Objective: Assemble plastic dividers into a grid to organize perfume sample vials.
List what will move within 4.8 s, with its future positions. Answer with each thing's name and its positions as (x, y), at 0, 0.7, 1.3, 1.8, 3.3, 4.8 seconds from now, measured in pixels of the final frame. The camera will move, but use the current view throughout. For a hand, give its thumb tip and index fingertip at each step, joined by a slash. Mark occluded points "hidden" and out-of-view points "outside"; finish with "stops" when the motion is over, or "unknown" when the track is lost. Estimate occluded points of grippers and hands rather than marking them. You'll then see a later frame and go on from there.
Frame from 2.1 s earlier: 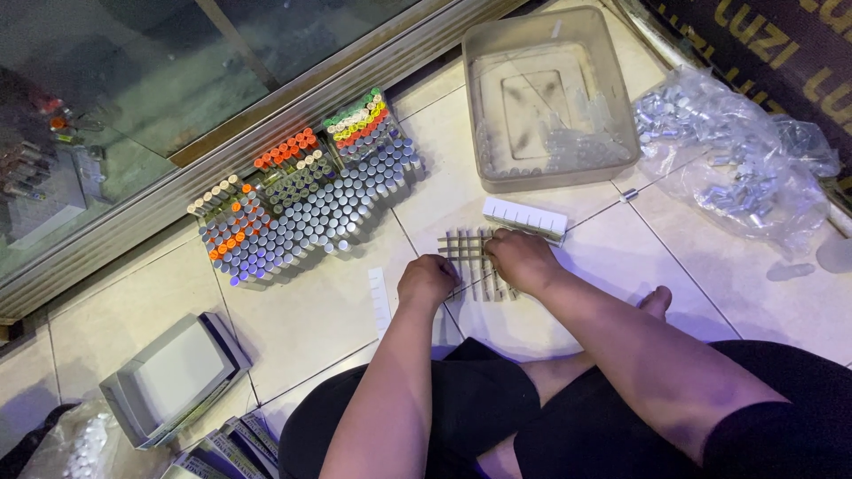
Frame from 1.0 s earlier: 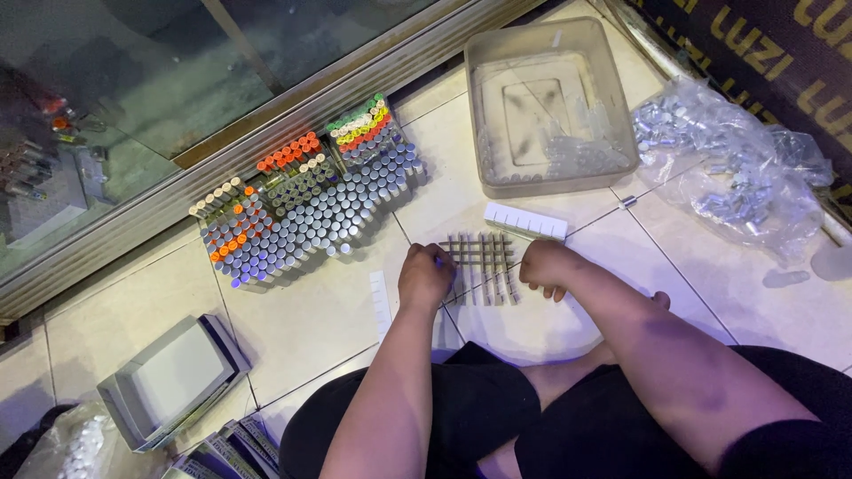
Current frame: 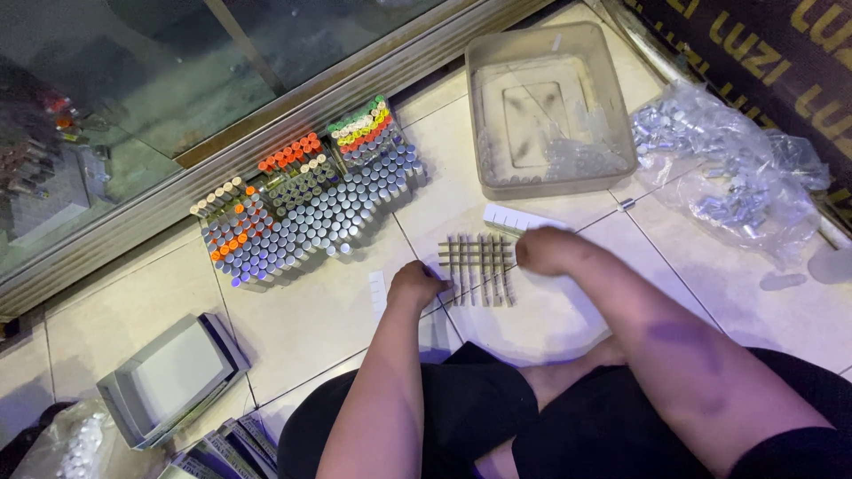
interlocking divider grid: (477, 269) (477, 268) (477, 269) (480, 269) (490, 283) (481, 271)
white slotted divider strip: (523, 220) (522, 219) (530, 211) (533, 201) (483, 252) (481, 268)
left hand: (450, 289)/(432, 281) (451, 293)/(434, 282) (450, 292)/(433, 281) (443, 276)/(428, 276) (454, 255)/(450, 252) (461, 296)/(450, 288)
right hand: (521, 259)/(525, 264) (534, 233)/(535, 213) (537, 226)/(545, 206) (537, 208)/(542, 209) (515, 256)/(514, 255) (512, 266)/(509, 263)

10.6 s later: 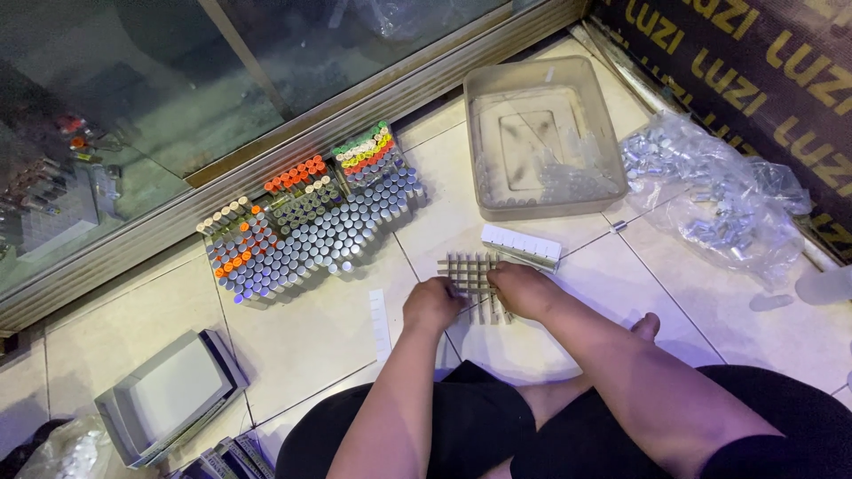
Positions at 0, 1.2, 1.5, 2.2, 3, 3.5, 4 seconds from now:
left hand: (461, 302)/(454, 297) (467, 312)/(459, 309) (469, 310)/(462, 309) (469, 310)/(461, 307) (443, 291)/(435, 291) (451, 299)/(435, 293) (450, 299)/(436, 295)
right hand: (499, 288)/(495, 285) (500, 287)/(493, 280) (500, 287)/(492, 278) (499, 288)/(492, 279) (506, 284)/(510, 284) (532, 244)/(531, 232) (537, 249)/(536, 232)

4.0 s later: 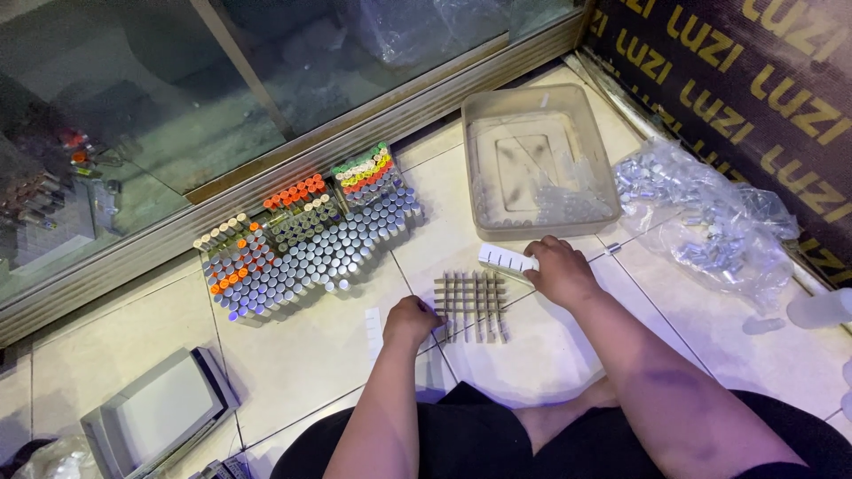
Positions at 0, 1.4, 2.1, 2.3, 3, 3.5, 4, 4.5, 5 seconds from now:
white slotted divider strip: (516, 261) (474, 287) (471, 307) (468, 308) (467, 316) (469, 318) (468, 318) (467, 319) (474, 321)
left hand: (443, 323)/(429, 318) (459, 299)/(461, 297) (449, 338)/(435, 334) (450, 342)/(435, 335) (446, 341)/(434, 338) (444, 341)/(436, 336) (445, 342)/(436, 335) (457, 338)/(442, 328) (477, 339)/(471, 337)
right hand: (530, 273)/(529, 255) (478, 288)/(476, 263) (499, 306)/(495, 301) (493, 308)/(487, 304) (491, 314)/(485, 313) (493, 319)/(490, 318) (491, 324)/(486, 319) (486, 322)/(484, 320) (491, 324)/(493, 325)

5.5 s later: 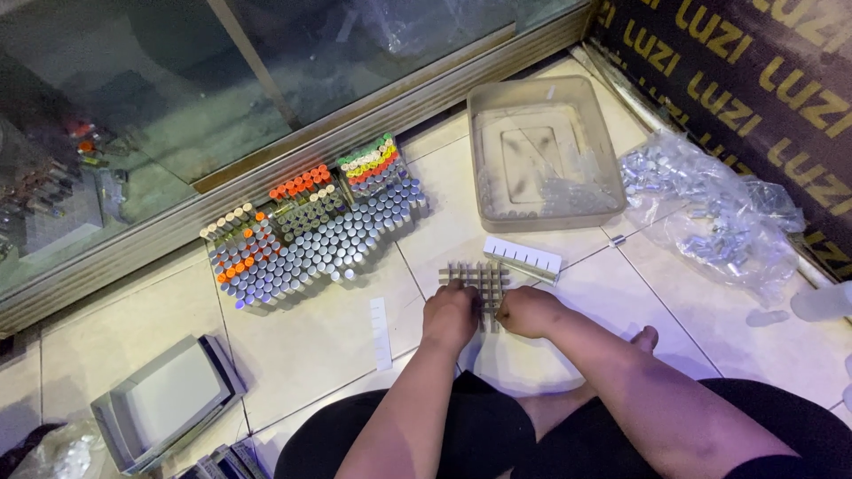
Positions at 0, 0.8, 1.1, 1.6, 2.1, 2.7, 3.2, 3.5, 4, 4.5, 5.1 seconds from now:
interlocking divider grid: (477, 293) (476, 292) (474, 293) (480, 294) (469, 327) (469, 327) (469, 327) (469, 327) (469, 327) (469, 327) (483, 312)
white slotted divider strip: (379, 333) (379, 333) (379, 333) (379, 333) (379, 333) (369, 334) (381, 322) (447, 314) (475, 289) (494, 330) (485, 323)
left hand: (470, 311)/(474, 300) (471, 317)/(475, 302) (469, 311)/(474, 303) (451, 299)/(455, 294) (390, 328)/(358, 315) (368, 332)/(366, 332) (382, 321)/(385, 318) (434, 317)/(429, 304) (451, 289)/(449, 271) (465, 312)/(469, 303) (460, 350)/(445, 331)
right hand: (503, 318)/(507, 323) (497, 322)/(500, 325) (503, 315)/(511, 319) (513, 311)/(527, 318) (528, 329)/(538, 336) (513, 324)/(521, 323) (501, 317)/(506, 320) (481, 282)/(483, 292) (521, 291)/(520, 280) (540, 319)/(537, 313) (527, 319)/(526, 318)

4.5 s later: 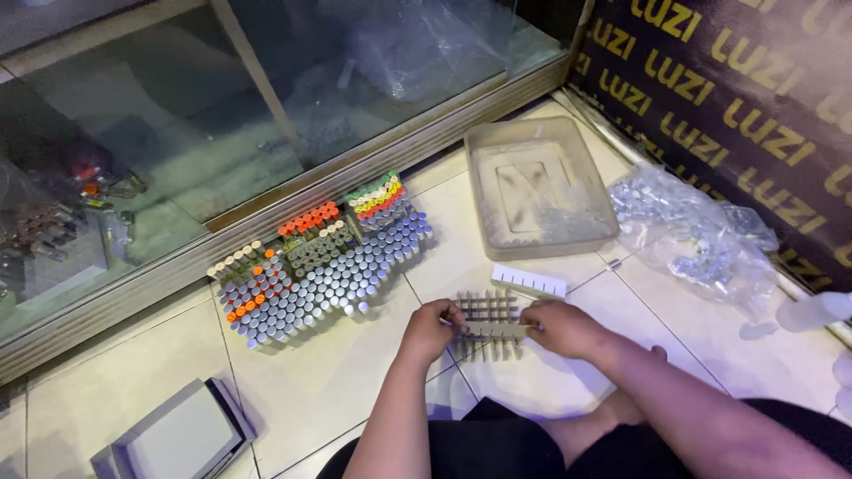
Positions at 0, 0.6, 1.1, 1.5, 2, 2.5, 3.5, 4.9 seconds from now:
interlocking divider grid: (487, 325) (484, 311) (484, 310) (490, 312) (491, 311) (493, 313) (503, 312) (495, 312)
left hand: (459, 329)/(463, 320) (456, 366)/(440, 349) (465, 355)/(438, 354) (464, 355)/(446, 356) (464, 354)/(447, 355) (465, 355)/(447, 357) (460, 358)/(443, 362) (502, 394)/(491, 364)
right hand: (528, 331)/(525, 326) (517, 332)/(515, 332) stops

